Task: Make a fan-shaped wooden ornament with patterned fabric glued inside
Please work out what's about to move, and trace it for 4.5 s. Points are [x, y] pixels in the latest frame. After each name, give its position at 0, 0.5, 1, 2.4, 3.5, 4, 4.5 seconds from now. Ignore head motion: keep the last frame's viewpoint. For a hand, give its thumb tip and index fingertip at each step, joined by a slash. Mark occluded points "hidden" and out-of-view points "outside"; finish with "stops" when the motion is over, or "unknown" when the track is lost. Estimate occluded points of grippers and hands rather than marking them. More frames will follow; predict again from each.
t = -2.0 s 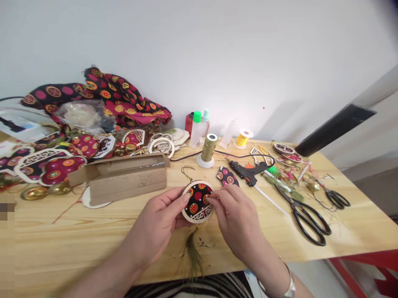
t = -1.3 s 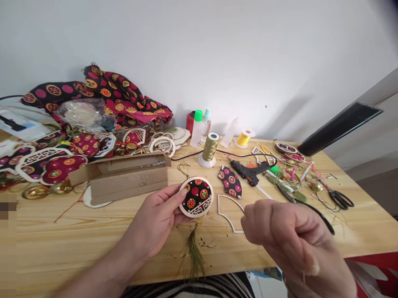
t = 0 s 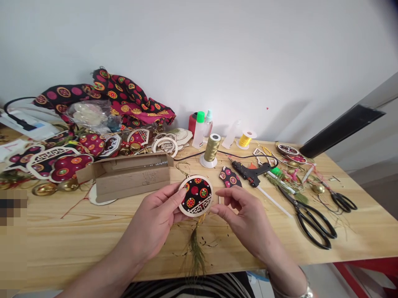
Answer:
right hand: [212, 204]/[215, 195] [214, 201]/[218, 212] [259, 202]/[254, 213] [216, 200]/[220, 209] [199, 209]/[195, 215] [205, 202]/[202, 211] [212, 195]/[207, 201]

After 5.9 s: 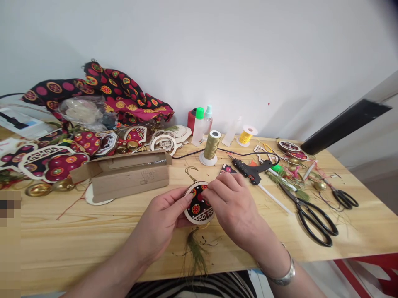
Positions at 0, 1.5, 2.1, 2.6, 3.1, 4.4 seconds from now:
round wooden ornament with patterned fabric and green tassel: [200, 203] [193, 195] [197, 197] [200, 202] [197, 198] [195, 196]
left hand: [200, 193]/[205, 186] [191, 188]/[195, 185] [193, 189]/[199, 184] [198, 191]/[206, 185] [198, 187]/[199, 183] [201, 190]/[205, 190]
right hand: [205, 195]/[204, 198] [366, 258]/[335, 265] [225, 202]/[216, 201] [211, 199]/[210, 207] unknown

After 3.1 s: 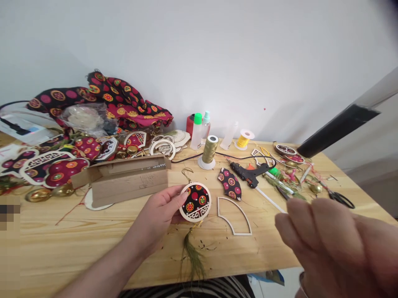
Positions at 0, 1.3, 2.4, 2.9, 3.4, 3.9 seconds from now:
left hand: [196, 191]/[198, 187] [199, 194]/[203, 193] [159, 164]/[159, 177] [162, 165]/[153, 180] [124, 187]/[117, 177] [182, 202]/[184, 207]
right hand: [368, 276]/outside [232, 189]/[199, 193] [191, 214]/[194, 177] [186, 212]/[190, 175] [189, 205]/[195, 173] [187, 209]/[180, 201]

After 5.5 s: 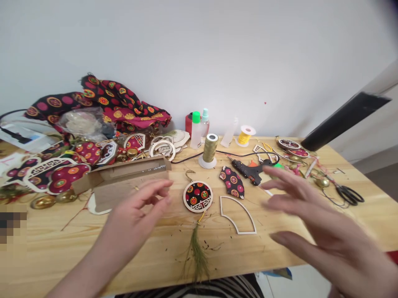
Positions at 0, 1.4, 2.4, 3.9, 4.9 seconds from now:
round wooden ornament with patterned fabric and green tassel: [198, 197] [203, 181] [205, 212] [199, 213] [202, 196]
left hand: [172, 197]/[172, 185] [207, 176]/[198, 162] [191, 203]/[198, 192] [193, 195]/[196, 190] [195, 200]/[200, 197]

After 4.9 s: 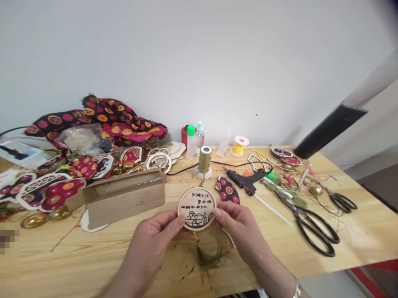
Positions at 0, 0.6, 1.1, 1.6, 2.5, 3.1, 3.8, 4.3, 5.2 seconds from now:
round wooden ornament with patterned fabric and green tassel: [197, 209] [195, 210] [193, 212] [200, 225] [198, 222] [198, 221] [197, 217] [200, 223] [202, 227]
left hand: [190, 215]/[195, 210] [186, 213]/[193, 206] [184, 213]/[191, 204] [187, 211]/[197, 205] [187, 219]/[191, 198] [193, 222]/[195, 200] [190, 214]/[195, 197] [192, 219]/[197, 200] [194, 216]/[201, 203]
right hand: [210, 210]/[207, 216] [210, 226]/[202, 214] [213, 217]/[208, 209] [209, 208]/[208, 214] [219, 206]/[215, 203] [212, 207]/[207, 209] [203, 236]/[199, 240] [211, 203]/[207, 208] [208, 208]/[204, 213]

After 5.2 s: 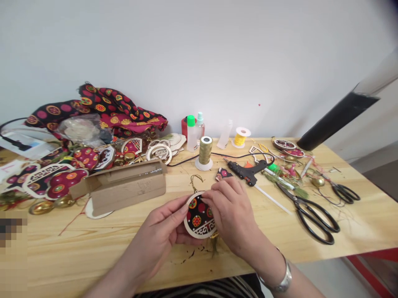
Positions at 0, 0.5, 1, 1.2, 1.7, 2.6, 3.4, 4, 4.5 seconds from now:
round wooden ornament with patterned fabric and green tassel: [201, 214] [199, 212] [202, 217] [202, 217] [200, 214] [199, 211] [194, 203] [194, 210] [197, 211]
left hand: [193, 204]/[201, 192] [191, 203]/[199, 192] [193, 207]/[200, 193] [193, 207]/[200, 194] [192, 206]/[199, 193] [191, 202]/[199, 194] [185, 197]/[191, 190] [187, 202]/[192, 188] [189, 202]/[196, 191]
right hand: [207, 196]/[203, 201] [219, 190]/[215, 196] [212, 193]/[211, 203] [218, 188]/[222, 199] [199, 210]/[198, 212] [219, 202]/[222, 213] [184, 294]/outside [207, 212]/[205, 217] [203, 229]/[203, 225]

